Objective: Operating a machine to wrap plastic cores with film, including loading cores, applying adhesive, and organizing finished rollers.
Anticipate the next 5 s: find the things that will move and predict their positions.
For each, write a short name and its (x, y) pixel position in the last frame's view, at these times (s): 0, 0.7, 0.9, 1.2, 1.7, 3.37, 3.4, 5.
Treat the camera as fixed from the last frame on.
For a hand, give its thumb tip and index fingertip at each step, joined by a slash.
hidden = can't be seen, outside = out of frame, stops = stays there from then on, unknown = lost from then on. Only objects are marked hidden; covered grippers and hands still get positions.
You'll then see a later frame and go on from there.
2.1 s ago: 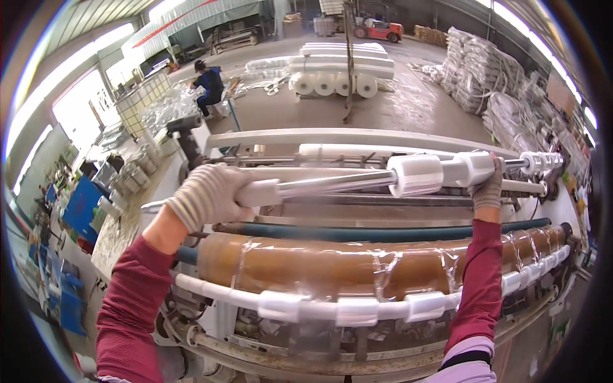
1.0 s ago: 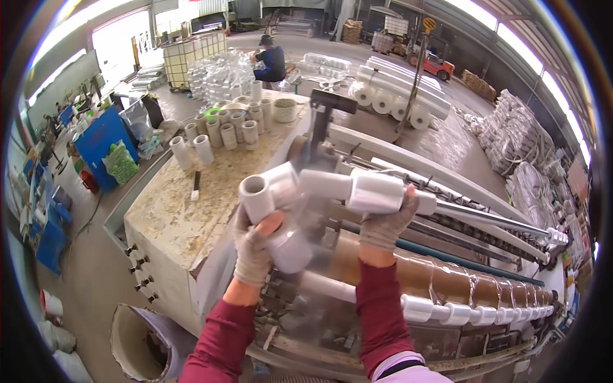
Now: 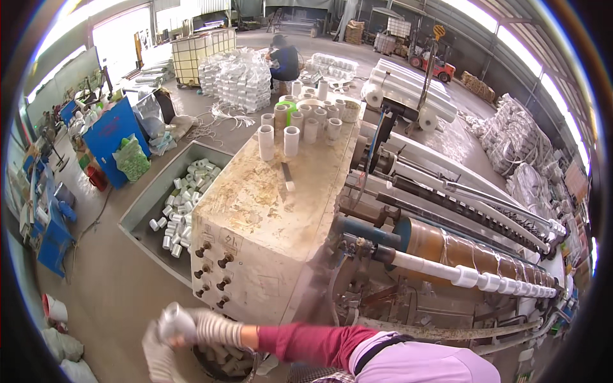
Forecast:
long shiny metal shaft: (488, 196) (488, 196) (488, 196) (506, 197) (503, 206) (503, 204) (503, 204) (517, 206)
row of white film rolls and cores: (556, 227) (556, 227) (556, 227) (556, 227) (515, 213) (408, 175) (403, 175) hidden
left hand: (177, 338)/(166, 324) (379, 300)/(386, 271) (458, 231)/(478, 202) (464, 195)/(467, 180) (488, 187)/(481, 188) (416, 172)/(408, 169) (400, 169)/(393, 167) (483, 221)/(491, 180)
right hand: (178, 341)/(171, 326) (507, 272)/(500, 271) (538, 278)/(535, 275) (562, 280)/(559, 278) (556, 237)/(557, 232) (482, 184)/(469, 179) (473, 181)/(459, 176) (532, 235)/(516, 237)

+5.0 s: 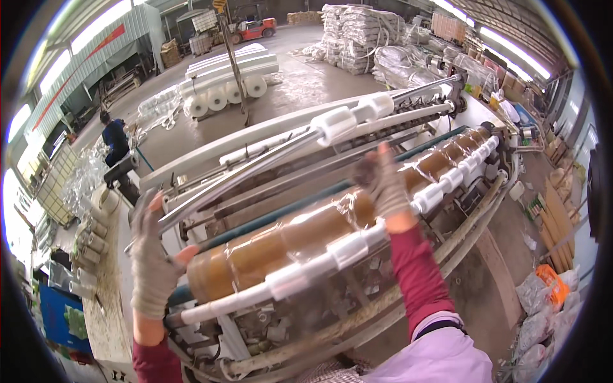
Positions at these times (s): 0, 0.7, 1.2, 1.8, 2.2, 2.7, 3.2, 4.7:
long shiny metal shaft: (278, 153) (276, 154) (105, 328) hidden hidden hidden hidden hidden
white film roll: (333, 125) (196, 201) hidden hidden hidden hidden hidden hidden
white film roll with core tube: (374, 107) (257, 166) (103, 353) hidden hidden hidden hidden hidden
left hand: (200, 247)/(160, 195) (206, 226)/(194, 182) outside outside outside unknown
right hand: (384, 142)/(365, 158) (275, 153)/(245, 152) (104, 334)/(105, 340) outside unknown

